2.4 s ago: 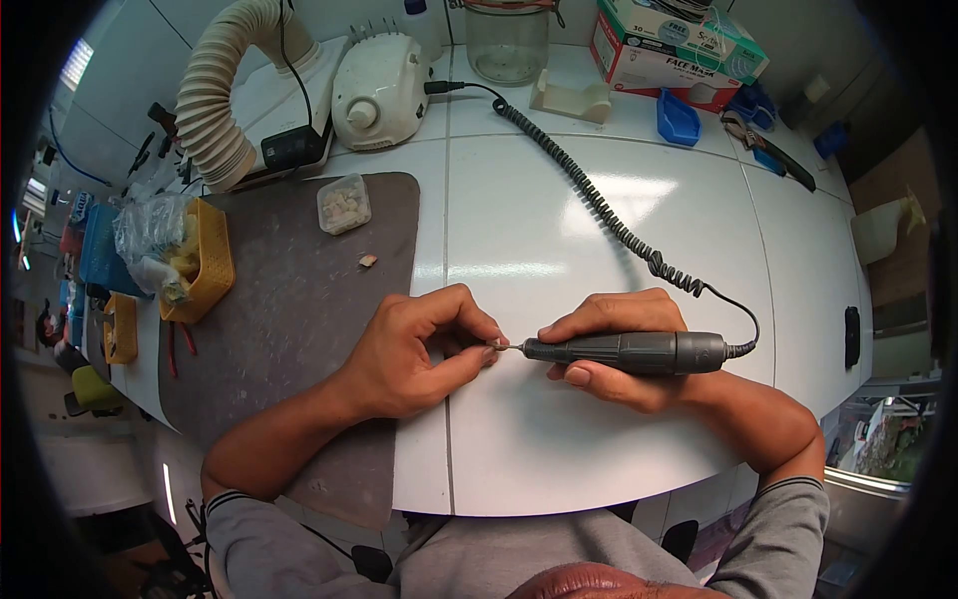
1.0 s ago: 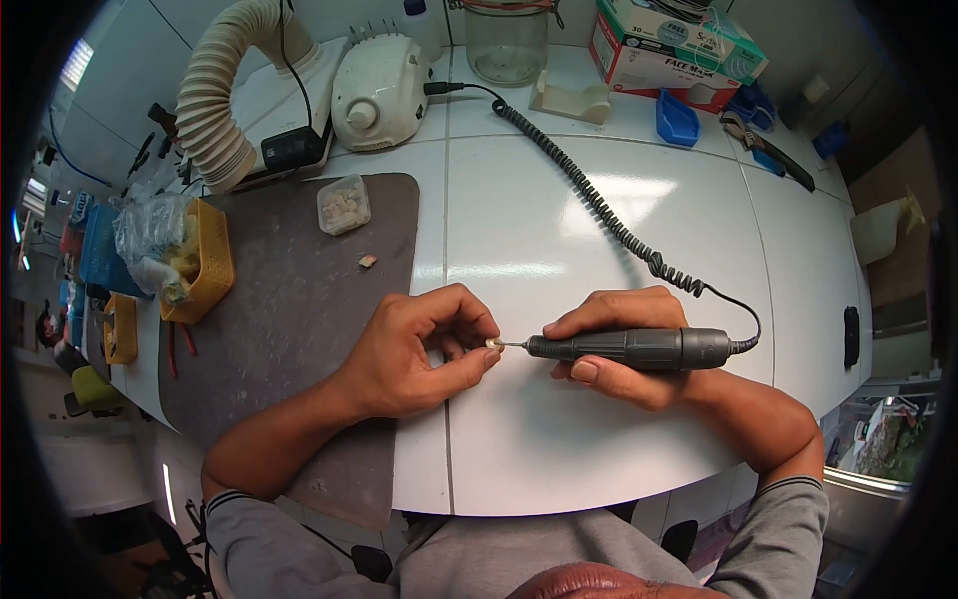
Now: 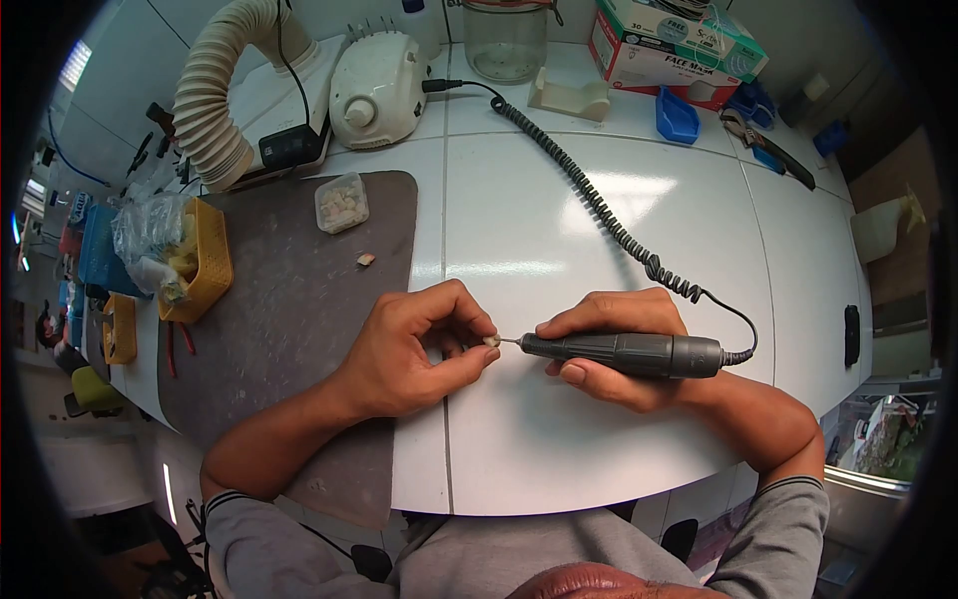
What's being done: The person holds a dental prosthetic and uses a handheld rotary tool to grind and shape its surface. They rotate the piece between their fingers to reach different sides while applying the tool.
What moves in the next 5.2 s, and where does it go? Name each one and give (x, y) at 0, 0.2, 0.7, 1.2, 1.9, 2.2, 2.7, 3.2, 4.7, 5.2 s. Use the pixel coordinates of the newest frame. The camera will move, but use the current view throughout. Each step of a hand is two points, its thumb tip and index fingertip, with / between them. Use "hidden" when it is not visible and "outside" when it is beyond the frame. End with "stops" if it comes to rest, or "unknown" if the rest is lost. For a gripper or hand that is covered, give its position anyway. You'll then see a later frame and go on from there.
dark gray corded rotary handpiece: (624, 353) (626, 346) (666, 281) (641, 324) (624, 337) (624, 337) (627, 342) (625, 348) (640, 346) (620, 360)
right hand: (564, 372)/(546, 333) (565, 369)/(549, 330) (652, 268)/(596, 266) (585, 338)/(559, 311) (563, 359)/(546, 322) (564, 359)/(547, 321) (563, 365)/(546, 326) (562, 369)/(546, 330) (580, 363)/(560, 328) (559, 378)/(538, 340)

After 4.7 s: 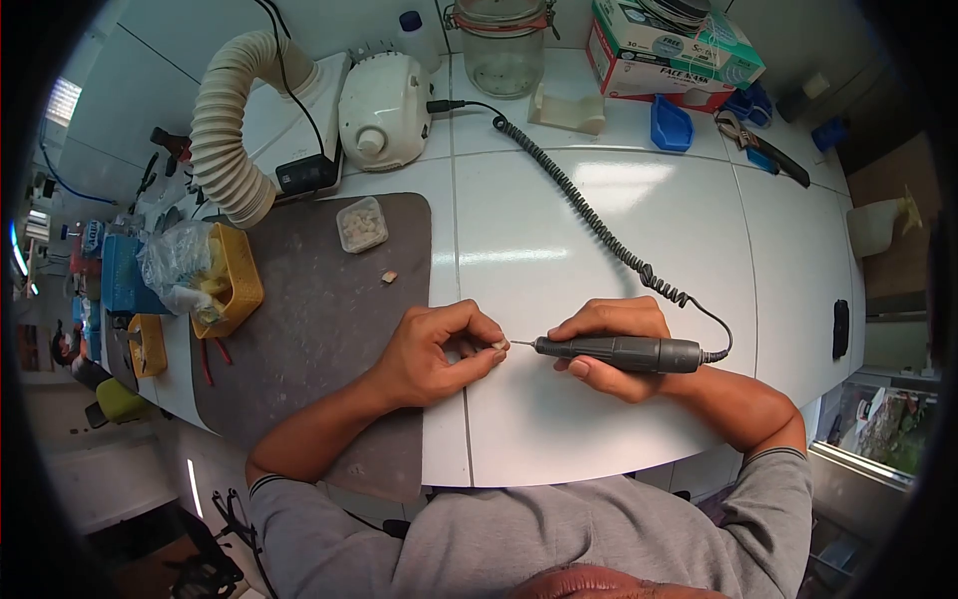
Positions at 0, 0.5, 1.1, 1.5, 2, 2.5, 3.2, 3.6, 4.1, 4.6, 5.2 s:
dark gray corded rotary handpiece: (621, 353) (605, 364) (607, 358) (609, 356) (609, 359) stops
small ivory dental prosthetic: (501, 346) (503, 348) (505, 357) (505, 356) (506, 358) (504, 359) (508, 360) (506, 361) (506, 357) (505, 359) (508, 366)
left hand: (497, 354)/(494, 343) (499, 358)/(498, 346) (500, 365)/(502, 353) (499, 365)/(499, 354) (501, 368)/(500, 356) (499, 366)/(500, 356) (498, 367)/(497, 359) stops
right hand: (572, 367)/(556, 338) (555, 379)/(538, 348) (556, 376)/(541, 346) (559, 373)/(545, 346) (559, 377)/(543, 351) (560, 377)/(545, 353) (561, 383)/(544, 355) (559, 380)/(544, 356) (562, 375)/(546, 350) (561, 376)/(545, 354) (561, 381)/(546, 360)

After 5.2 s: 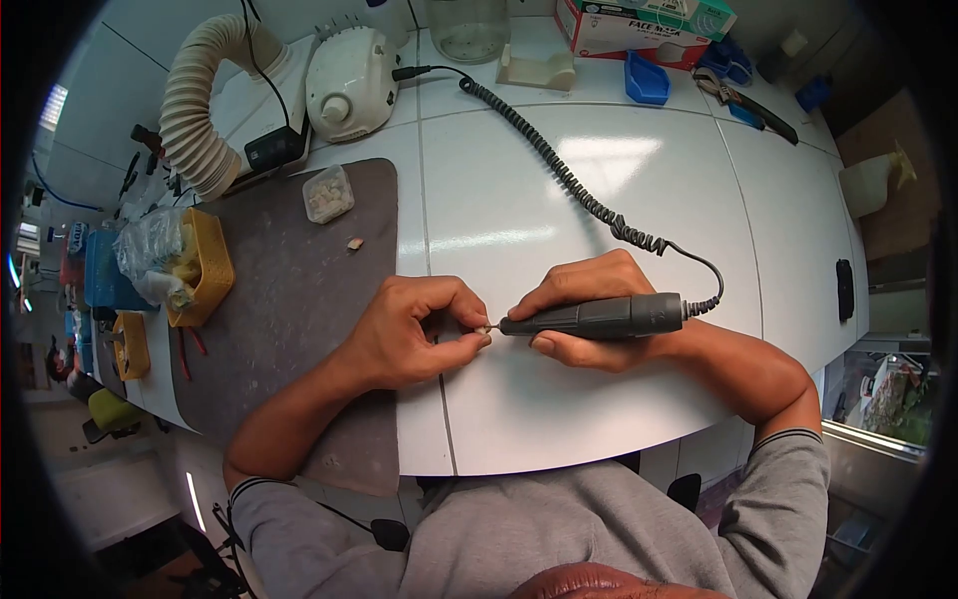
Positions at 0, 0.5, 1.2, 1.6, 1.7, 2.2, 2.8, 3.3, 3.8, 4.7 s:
dark gray corded rotary handpiece: (596, 319) (595, 318) (594, 322) (596, 320) (595, 319) (595, 323) (592, 323) (597, 322) (626, 251) (595, 301)
small ivory dental prosthetic: (484, 331) (482, 331) (485, 333) (484, 330) (483, 330) (482, 331) (483, 332) (482, 337) (476, 302) (474, 301)
left hand: (472, 339)/(469, 330) (478, 340)/(471, 329) (476, 340)/(472, 332) (477, 338)/(479, 325) (471, 337)/(470, 329) (476, 339)/(477, 326) (476, 340)/(477, 328) (471, 345)/(465, 336) (473, 319)/(478, 296) (472, 312)/(471, 296)
right hand: (543, 341)/(524, 319) (545, 343)/(526, 321) (543, 343)/(522, 322) (545, 344)/(523, 317) (544, 339)/(524, 320) (543, 343)/(522, 322) (541, 344)/(522, 321) (546, 344)/(527, 322) (586, 255)/(549, 247) (542, 324)/(518, 289)

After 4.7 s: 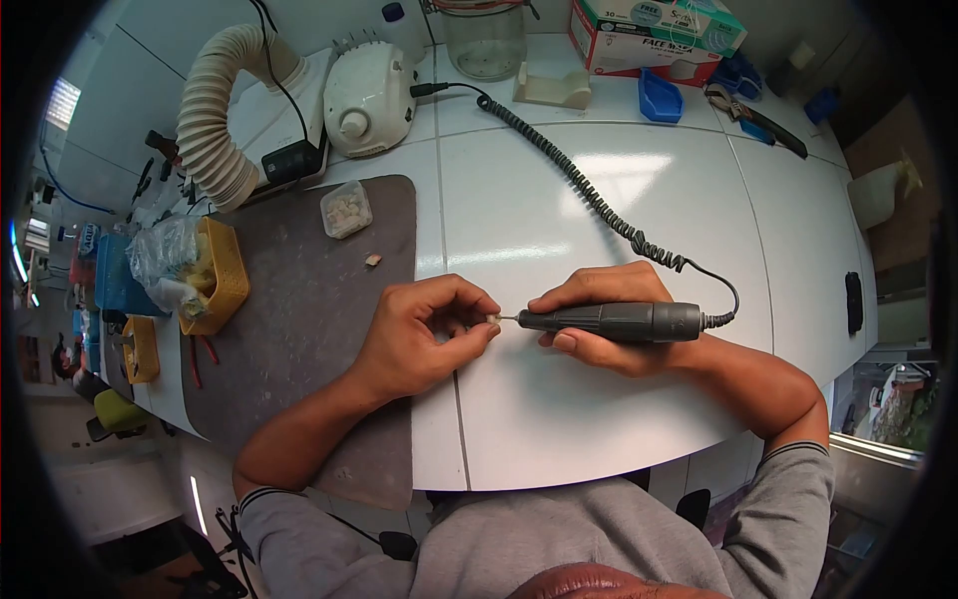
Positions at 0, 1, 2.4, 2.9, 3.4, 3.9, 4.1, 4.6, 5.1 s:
dark gray corded rotary handpiece: (612, 320) (612, 321) (609, 336) (618, 332) (607, 339) stops
right hand: (559, 343)/(537, 309) (558, 344)/(539, 313) (555, 353)/(534, 321) (565, 353)/(539, 316) (552, 365)/(529, 324) stops

